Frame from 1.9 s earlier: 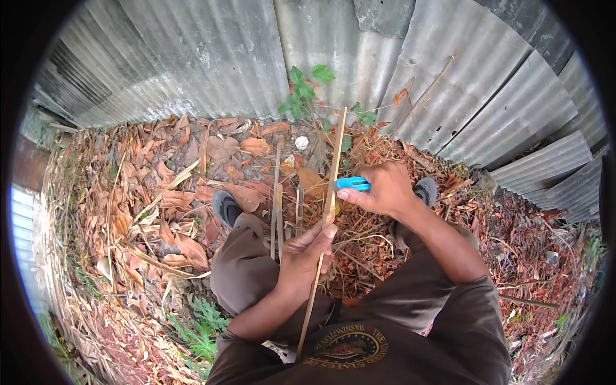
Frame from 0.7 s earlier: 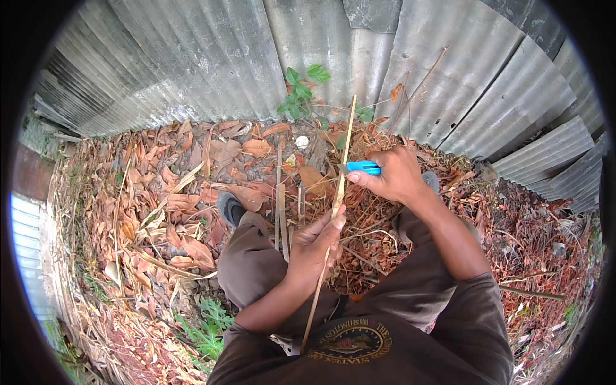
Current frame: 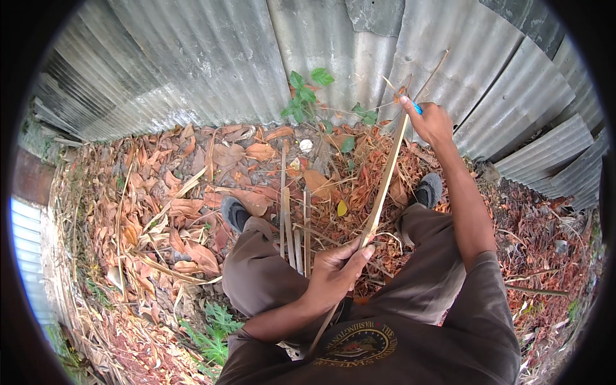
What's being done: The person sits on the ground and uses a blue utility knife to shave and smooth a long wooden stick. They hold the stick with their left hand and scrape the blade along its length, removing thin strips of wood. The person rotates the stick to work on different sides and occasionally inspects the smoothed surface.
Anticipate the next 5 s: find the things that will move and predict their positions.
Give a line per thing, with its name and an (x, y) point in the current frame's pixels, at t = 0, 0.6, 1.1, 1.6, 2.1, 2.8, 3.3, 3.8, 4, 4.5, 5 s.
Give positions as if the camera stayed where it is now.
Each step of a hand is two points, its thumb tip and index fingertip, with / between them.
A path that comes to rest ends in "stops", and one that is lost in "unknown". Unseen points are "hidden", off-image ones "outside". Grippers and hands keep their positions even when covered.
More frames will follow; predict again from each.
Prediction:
long split bamboo stick: (364, 245) (331, 228) (340, 234) (355, 242) (337, 227) (347, 235) (334, 229) (346, 239) (355, 244) (338, 230) (379, 261)
blue utility knife: (417, 108) (360, 188) (374, 150) (399, 113) (366, 187) (424, 121) (369, 181) (394, 122) (427, 115) (373, 171) (429, 108)
left hand: (368, 251)/(370, 234) (337, 229)/(340, 213) (347, 234)/(354, 222) (360, 250)/(366, 235) (346, 229)/(346, 211) (356, 239)/(354, 218) (343, 234)/(336, 210) (358, 240)/(353, 216) (363, 249)/(364, 226) (349, 227)/(346, 207) (375, 265)/(379, 238)
right hand: (397, 104)/(417, 125) (345, 203)/(376, 187) (355, 165)/(381, 158) (383, 112)/(408, 127) (349, 203)/(377, 189) (406, 113)/(422, 136) (350, 199)/(380, 185) (378, 122)/(400, 131) (409, 103)/(426, 128) (355, 185)/(384, 175) (412, 98)/(430, 124)

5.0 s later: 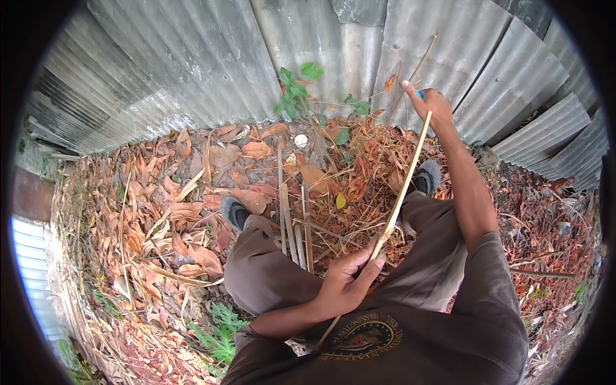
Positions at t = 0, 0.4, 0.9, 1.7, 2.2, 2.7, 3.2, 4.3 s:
long split bamboo stick: (377, 250) (328, 218) (329, 222) (372, 253) (327, 223) (329, 232) (328, 224) (366, 244)
blue utility knife: (420, 94) (364, 168) (357, 172) (419, 94) (355, 181) (359, 150) (360, 182) (412, 101)
left hand: (373, 254)/(377, 227) (322, 215)/(344, 225) (320, 212)/(330, 240) (367, 249)/(366, 281) (321, 213)/(330, 240) (325, 221)/(333, 245) (323, 214)/(331, 241) (366, 244)/(364, 267)
right hand: (401, 85)/(422, 111) (348, 182)/(375, 172) (343, 190)/(369, 170) (402, 85)/(419, 107) (340, 197)/(367, 177) (340, 161)/(368, 154) (342, 199)/(367, 184) (398, 91)/(417, 116)

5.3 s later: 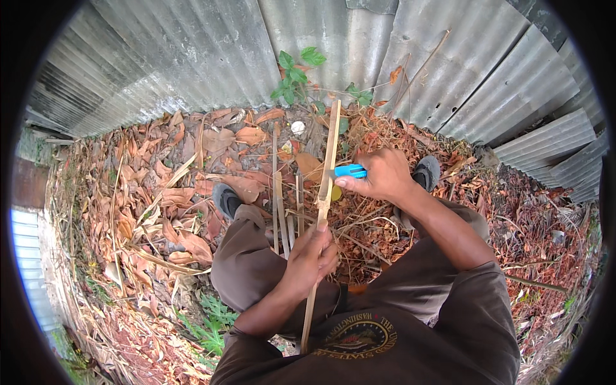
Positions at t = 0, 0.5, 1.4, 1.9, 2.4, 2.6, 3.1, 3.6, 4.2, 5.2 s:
long split bamboo stick: (321, 225) (327, 219) (337, 227) (328, 220) (337, 225) (361, 243) (328, 224) (330, 224) (338, 235) (325, 221)
blue utility knife: (353, 171) (384, 125) (378, 122) (372, 171) (379, 122) (431, 85) (363, 173) (415, 109) (382, 113) (355, 163)
left hand: (320, 223)/(325, 246) (325, 222)/(336, 241) (337, 227)/(343, 248) (320, 217)/(330, 243) (332, 223)/(339, 248) (357, 243)/(359, 271) (322, 221)/(329, 248) (320, 222)/(332, 246) (331, 232)/(338, 259) (337, 232)/(335, 232)
right hand: (338, 185)/(367, 174) (364, 128)/(393, 139) (358, 132)/(384, 124) (353, 188)/(380, 174) (361, 121)/(390, 124) (414, 71)/(430, 98) (345, 194)/(371, 175) (397, 106)/(418, 124) (365, 111)/(389, 127) (338, 182)/(369, 164)

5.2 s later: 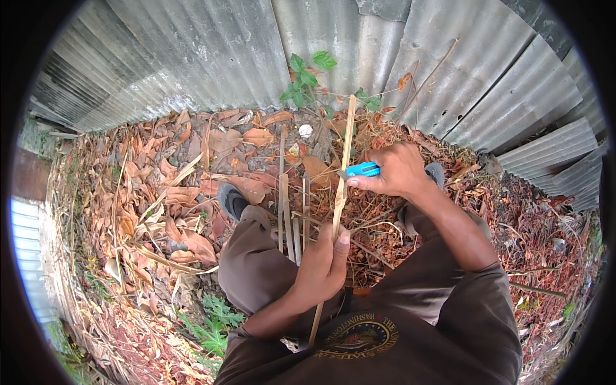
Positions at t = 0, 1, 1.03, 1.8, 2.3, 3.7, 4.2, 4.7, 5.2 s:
long split bamboo stick: (336, 225) (338, 225) (343, 230) (350, 238) (334, 221) (356, 242) (359, 247) (356, 262) (404, 230)
blue utility knife: (366, 169) (371, 148) (380, 137) (391, 129) (386, 166) (431, 112) (388, 181) (433, 148) (473, 117)
left hand: (347, 236)/(345, 236) (352, 229)/(346, 232) (354, 232)/(349, 235) (366, 250)/(354, 253) (333, 211)/(340, 237) (352, 240)/(350, 265) (364, 245)/(359, 267) (352, 260)/(354, 285) (386, 249)/(401, 269)
right hand: (349, 187)/(379, 171) (356, 161)/(388, 157) (362, 149)/(393, 151) (376, 129)/(401, 142) (367, 177)/(387, 169) (432, 107)/(441, 139) (376, 196)/(397, 176) (464, 113)/(452, 131) (455, 108)/(453, 125)

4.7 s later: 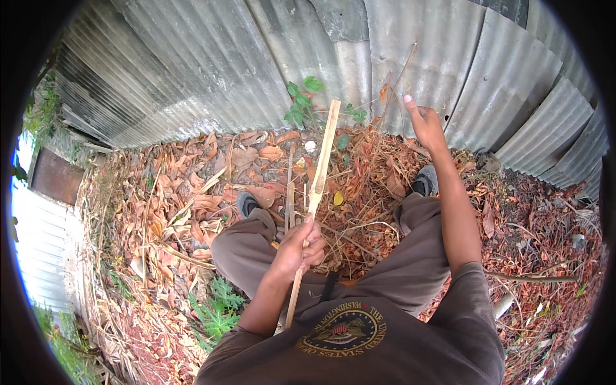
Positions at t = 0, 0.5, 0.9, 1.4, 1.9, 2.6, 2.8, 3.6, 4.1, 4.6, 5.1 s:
long split bamboo stick: (310, 219) (350, 195) (365, 205) (365, 198) (237, 154) (230, 206) (251, 212) (287, 207) (306, 202) (302, 202) (308, 200)
blue utility knife: (374, 130) (407, 97) (439, 94) (452, 102) (415, 103) (368, 156) (381, 138) (368, 134) (335, 167) (327, 171) (332, 173)
left hand: (306, 217)/(310, 240) (336, 211)/(353, 231) (315, 298)/(318, 305) (301, 287)/(301, 298) (257, 207)/(281, 218) (258, 194)/(270, 184) (278, 212)/(289, 199) (286, 199)/(291, 219) (306, 188)/(312, 205) (301, 195)/(305, 212) (311, 196)/(314, 214)
right hand: (406, 98)/(411, 120) (387, 94)/(390, 108) (425, 82)/(423, 94) (447, 85)/(436, 89) (400, 92)/(395, 107) (353, 179)/(364, 179) (363, 160)/(368, 162) (355, 137)/(367, 143) (322, 177)/(346, 163) (330, 165)/(344, 190) (325, 177)/(340, 176)

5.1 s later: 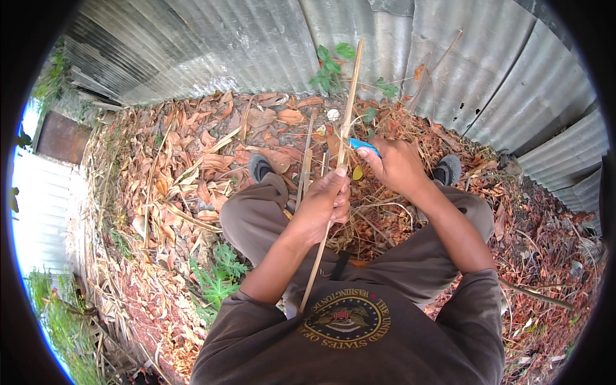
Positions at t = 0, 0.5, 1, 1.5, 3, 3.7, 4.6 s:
long split bamboo stick: (339, 173) (333, 184) (337, 188) (338, 201) (336, 159) (337, 162) (342, 170)
blue utility knife: (366, 147) (355, 158) (362, 163) (370, 174) (395, 135) (379, 124) (369, 149)
left hand: (342, 169)/(343, 190) (342, 181)/(340, 197) (345, 189)/(346, 202) (345, 191)/(340, 207) (334, 162)/(343, 177) (338, 178)/(340, 162) (344, 181)/(346, 168)
right hand: (360, 151)/(373, 152) (351, 158)/(376, 168) (358, 172)/(377, 164) (365, 176)/(374, 178) (375, 136)/(385, 146) (384, 120)/(379, 151) (373, 139)/(388, 173)

